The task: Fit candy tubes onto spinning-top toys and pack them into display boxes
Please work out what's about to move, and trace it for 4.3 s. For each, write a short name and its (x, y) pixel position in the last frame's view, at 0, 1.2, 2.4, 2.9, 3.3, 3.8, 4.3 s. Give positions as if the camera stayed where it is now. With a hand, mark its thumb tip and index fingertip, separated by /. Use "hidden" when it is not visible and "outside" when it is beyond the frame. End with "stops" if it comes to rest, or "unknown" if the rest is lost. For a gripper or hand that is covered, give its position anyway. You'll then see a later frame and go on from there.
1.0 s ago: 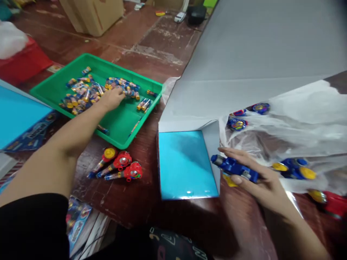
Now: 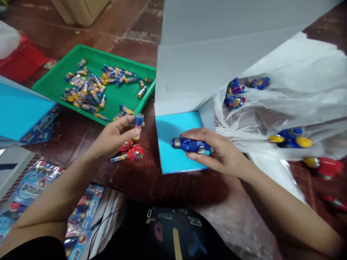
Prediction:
blue spinning-top toy: (192, 145) (194, 166) (178, 117) (166, 117) stops
blue spinning-top toy: (235, 102) (235, 102) (235, 102) (233, 103) (231, 104) (203, 154) (198, 153)
candy tube with yellow cap: (138, 126) (164, 167) (166, 123) hidden hidden hidden hidden
left hand: (140, 128)/(139, 119) (169, 170)/(169, 164) (177, 174)/(188, 167) (149, 151)/(154, 144) unknown
right hand: (186, 157)/(180, 140) (182, 172)/(190, 162) (185, 122)/(179, 107) (203, 104)/(203, 93) (221, 107)/(237, 102) (196, 167)/(193, 151) (190, 160)/(189, 147)

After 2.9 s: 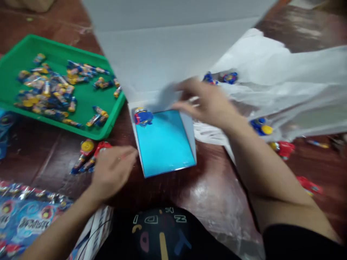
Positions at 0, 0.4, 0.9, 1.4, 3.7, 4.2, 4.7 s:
blue spinning-top toy: (208, 98) (207, 98) (179, 155) (176, 154) (150, 136) stops
blue spinning-top toy: (250, 127) (250, 127) (250, 127) (250, 127) (260, 135) (195, 191) (182, 171)
candy tube with yellow cap: hidden hidden hidden hidden (141, 180) (162, 186) (154, 174)
right hand: (177, 102)/(177, 90) (199, 102)/(212, 97) (173, 169)/(169, 153) (167, 164)/(167, 148) (250, 144)/(271, 129) (190, 205)/(187, 190) (189, 184)/(189, 159)

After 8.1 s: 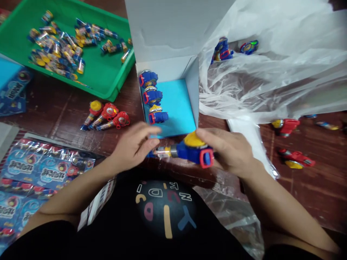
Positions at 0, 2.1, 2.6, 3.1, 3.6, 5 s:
blue spinning-top toy: (195, 149) (155, 128) stops
blue spinning-top toy: (226, 53) (271, 90) (208, 125) (225, 126) (220, 121) (194, 124)
candy tube with yellow cap: hidden (92, 45) (165, 112) (190, 128) (172, 126) (186, 118)
open white display box with blue insert: (169, 103) (169, 103) (169, 103) (169, 103) (169, 103) (162, 98)
right hand: (198, 154)/(197, 128) (265, 91)/(276, 80) (196, 134)/(207, 113) (213, 131)/(213, 120) (220, 137)/(250, 95) (201, 126)/(191, 115)

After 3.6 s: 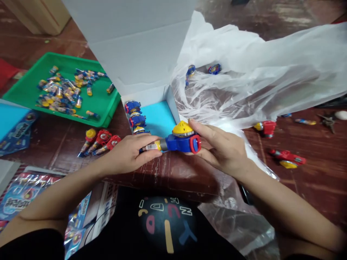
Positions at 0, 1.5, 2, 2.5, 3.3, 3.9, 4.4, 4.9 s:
blue spinning-top toy: (183, 140) (174, 141) stops
blue spinning-top toy: hidden hidden hidden hidden (194, 117) (185, 122) (220, 100) (178, 129)
candy tube with yellow cap: (152, 147) (167, 137) hidden hidden hidden hidden hidden hidden
candy tube with yellow cap: (93, 115) (93, 115) (93, 115) (94, 108) (163, 122) (162, 123) (180, 105) (166, 124)
left hand: (162, 152)/(160, 148) (115, 81)/(119, 91) (120, 82)/(124, 91) (104, 106)/(95, 107) (162, 125)/(168, 122) (162, 131)/(168, 112) (178, 140)/(182, 121) (183, 145)/(188, 141)
right hand: (189, 152)/(190, 122) (181, 142)/(171, 134) (183, 93)/(184, 87) (182, 84)/(183, 80) (189, 124)/(194, 108) (179, 115)/(182, 111) (252, 76)/(215, 85) (166, 125)/(168, 126)

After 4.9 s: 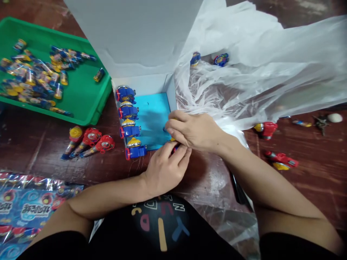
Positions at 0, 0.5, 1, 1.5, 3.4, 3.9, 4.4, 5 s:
blue spinning-top toy: (179, 132) (172, 123) stops
red spinning-top toy with candy tube: (103, 144) (99, 145) (115, 151) hidden (154, 147) stops
red spinning-top toy with candy tube: (89, 138) (89, 138) (89, 138) (89, 138) (151, 121) (154, 117) (149, 125) (150, 127)
red spinning-top toy with candy tube: (75, 134) (75, 134) (75, 134) (75, 134) (75, 134) (71, 136) (88, 118) (157, 107)
left hand: (185, 153)/(190, 148) (103, 150)/(100, 140) (109, 163)/(106, 155) (139, 178)/(134, 162) (74, 142)/(50, 137) (73, 148)/(65, 140) (94, 142)/(81, 126) (132, 131)/(136, 105)
right hand: (166, 128)/(167, 128) (184, 131)/(178, 104) (141, 191)/(134, 176) unknown

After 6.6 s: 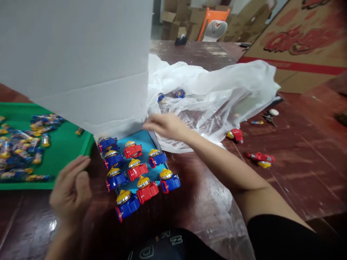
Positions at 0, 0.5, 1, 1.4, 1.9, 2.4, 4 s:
blue spinning-top toy: (161, 97) (172, 101) (192, 108) (170, 160) (178, 198) (179, 191) (200, 158)
candy tube with yellow cap: (80, 131) (80, 131) (97, 145) (131, 173) (147, 211) (141, 204) (195, 174)
left hand: (88, 170)/(88, 157) (69, 134)/(70, 133) unknown

